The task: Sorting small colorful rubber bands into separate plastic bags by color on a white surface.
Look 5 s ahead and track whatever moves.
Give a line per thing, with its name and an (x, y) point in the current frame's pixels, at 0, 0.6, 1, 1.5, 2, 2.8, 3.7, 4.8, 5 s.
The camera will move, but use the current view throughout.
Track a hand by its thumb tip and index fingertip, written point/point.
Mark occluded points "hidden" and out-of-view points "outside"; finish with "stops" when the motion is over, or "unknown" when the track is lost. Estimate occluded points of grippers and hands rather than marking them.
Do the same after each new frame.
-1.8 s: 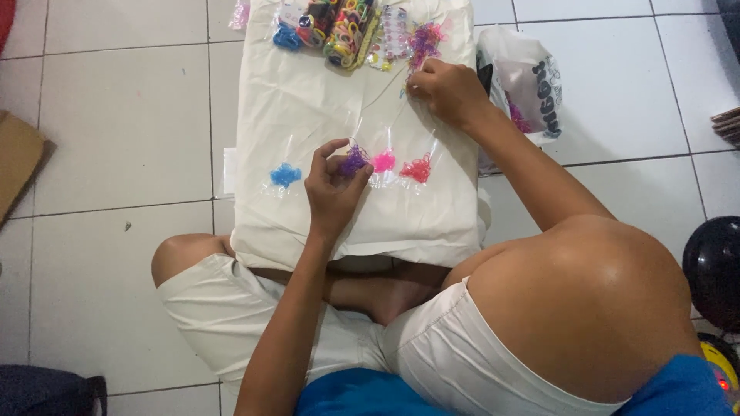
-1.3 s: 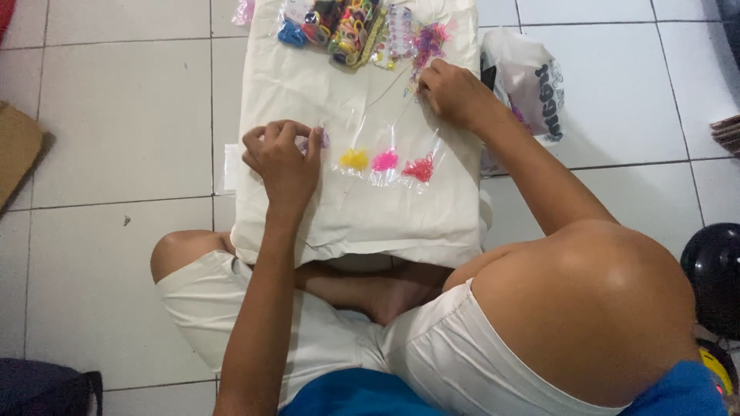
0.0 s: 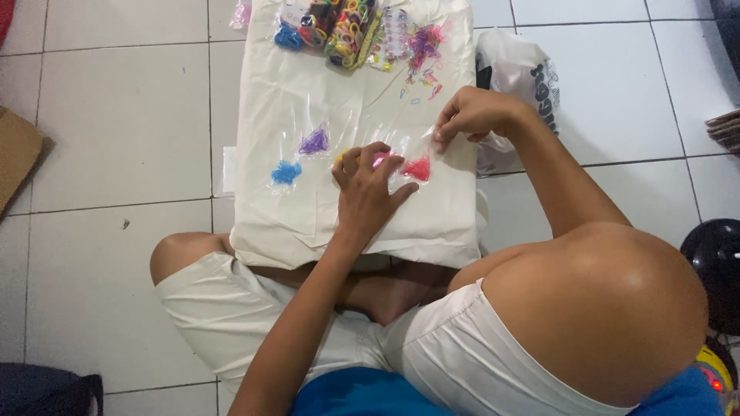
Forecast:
clear bag of blue rubber bands: (286, 172) (286, 172) (286, 172) (286, 172) (286, 172) (286, 172) (343, 161) (367, 167) (366, 167)
left hand: (414, 183)/(400, 162) (418, 183)/(400, 163) (367, 162)/(354, 145) (376, 165)/(357, 146) (382, 169)/(367, 157) (370, 173)/(365, 172) (361, 160)/(344, 139) (390, 164)/(374, 139) (390, 165)/(373, 139)
right hand: (441, 140)/(439, 141) (435, 128)/(441, 132) (429, 107)/(426, 99) (410, 99)/(403, 96) (424, 99)/(412, 88) (419, 103)/(421, 103) (408, 101)/(408, 100) (396, 140)/(389, 143) (402, 113)/(391, 110)

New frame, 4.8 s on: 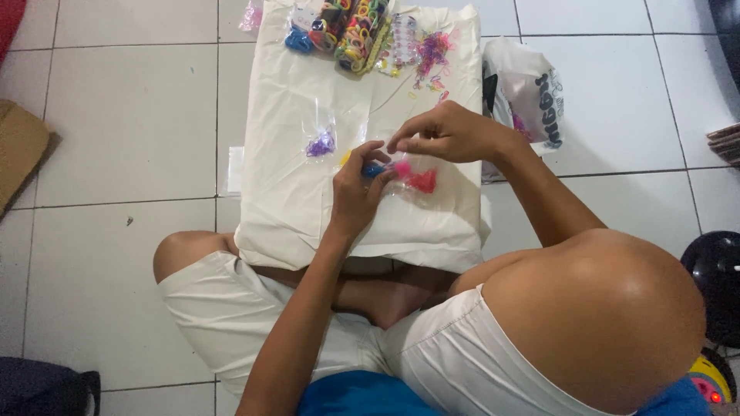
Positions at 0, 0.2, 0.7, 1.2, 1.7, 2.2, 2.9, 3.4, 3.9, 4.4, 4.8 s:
clear bag of blue rubber bands: (372, 170) (372, 170) (368, 169) (366, 171) (364, 171) (360, 169) (275, 155) stops
left hand: (396, 168)/(380, 142) (396, 169)/(380, 142) (391, 171)/(375, 144) (390, 172)/(374, 146) (389, 166)/(369, 144) (384, 165)/(362, 143) (288, 153)/(255, 128) stops
right hand: (402, 145)/(395, 147) (409, 118)/(398, 114) (453, 101)/(448, 83) (456, 95)/(454, 93) (444, 116)/(441, 107) (442, 116)/(444, 104) (449, 92)/(452, 92) (444, 86)/(451, 91) (452, 86)/(449, 84) (438, 100)/(436, 91) (441, 102)/(443, 98)

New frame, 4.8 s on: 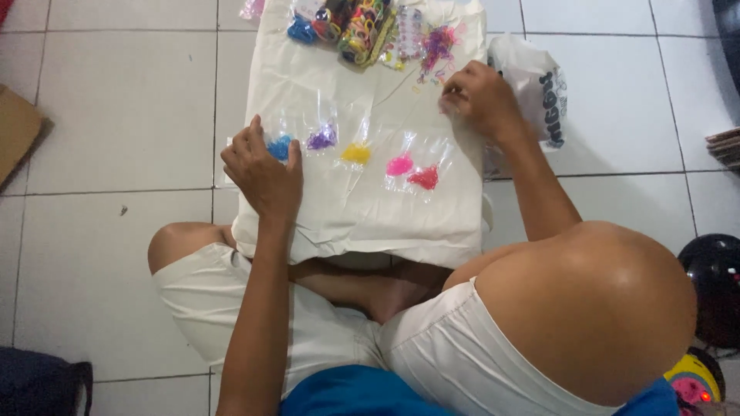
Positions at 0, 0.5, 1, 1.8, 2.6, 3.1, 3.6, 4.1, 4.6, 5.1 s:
left hand: (292, 145)/(257, 119) (293, 140)/(256, 116) (418, 199)/(414, 188) (416, 196)/(418, 192) (443, 181)/(433, 152) (436, 181)/(432, 162) (434, 181)/(426, 156) (442, 189)/(437, 158) (440, 183)/(427, 159) (398, 183)/(385, 173)
right hand: (446, 100)/(448, 96) (448, 112)/(440, 108) (438, 136)/(442, 133) (440, 140)/(447, 150) (434, 145)/(436, 155) (451, 160)/(436, 150) (447, 174)/(442, 169) (459, 163)/(461, 156) (458, 156)/(460, 147) (423, 125)/(417, 121)

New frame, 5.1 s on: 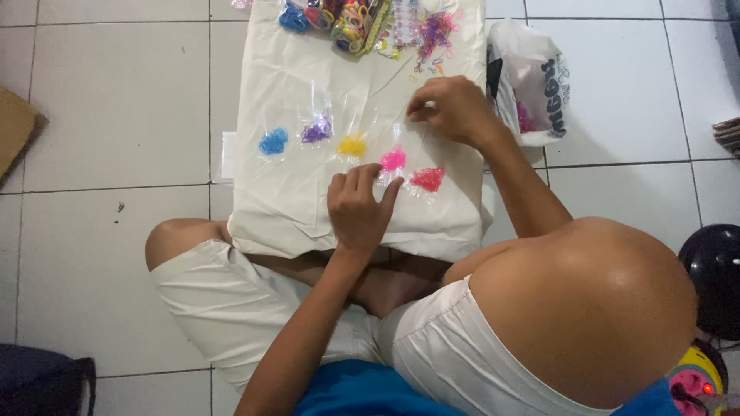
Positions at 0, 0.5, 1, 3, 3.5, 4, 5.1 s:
left hand: (394, 179)/(380, 169) (395, 176)/(374, 161) (396, 179)/(375, 162) (398, 305)/(408, 282) (391, 293)/(388, 297) (345, 293)/(329, 296) (405, 105)/(405, 85)
right hand: (418, 118)/(413, 114) (399, 126)/(399, 126) (408, 138)/(404, 136) unknown

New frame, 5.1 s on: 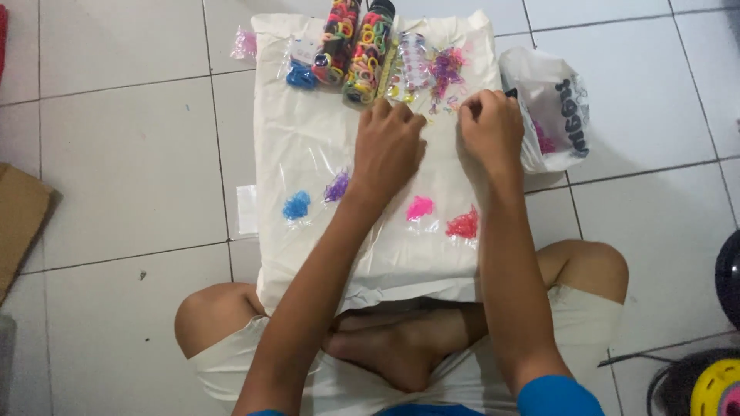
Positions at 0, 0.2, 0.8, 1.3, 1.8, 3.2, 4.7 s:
left hand: (420, 145)/(419, 125) (432, 193)/(409, 174) (303, 171)/(275, 167) (394, 205)/(359, 174) (390, 206)/(366, 181) stops
right hand: (462, 114)/(464, 113) (464, 106)/(464, 108) (420, 117)/(422, 124) (400, 145)/(401, 145) (404, 153)/(407, 157) (422, 121)/(424, 126) (450, 112)/(450, 110)

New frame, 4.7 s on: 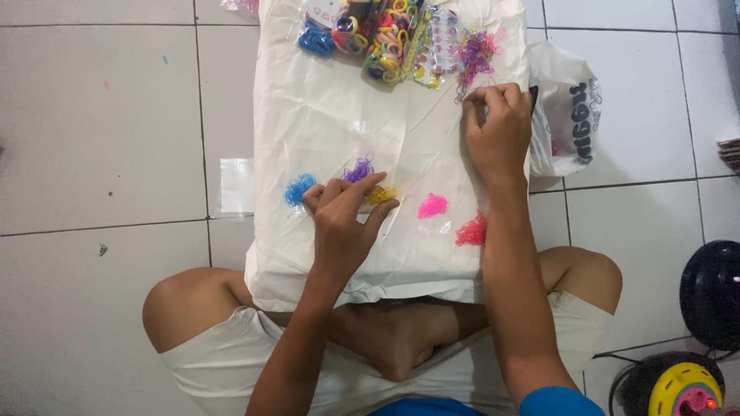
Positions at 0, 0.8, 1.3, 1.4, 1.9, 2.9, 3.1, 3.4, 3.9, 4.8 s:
clear bag of purple rubber bands: (358, 170) (358, 170) (358, 170) (358, 170) (358, 170) (359, 175) (356, 172) (353, 167) (394, 186) (397, 198)
left hand: (398, 198)/(383, 172) (400, 201)/(379, 168) (404, 206)/(385, 169) (404, 206)/(389, 173) (397, 203)/(382, 185) (363, 189)/(344, 175) (353, 183)/(345, 178) (352, 178)/(342, 175) (390, 191)/(377, 177) (394, 199)/(386, 199)
right hand: (469, 103)/(470, 101) (458, 106)/(458, 111) (426, 160)/(420, 166) (443, 150)/(419, 160) (488, 112)/(492, 91) (479, 97)/(482, 98) (466, 98)/(466, 100) (462, 98)/(462, 101) (438, 150)/(438, 149) (451, 126)/(450, 119)

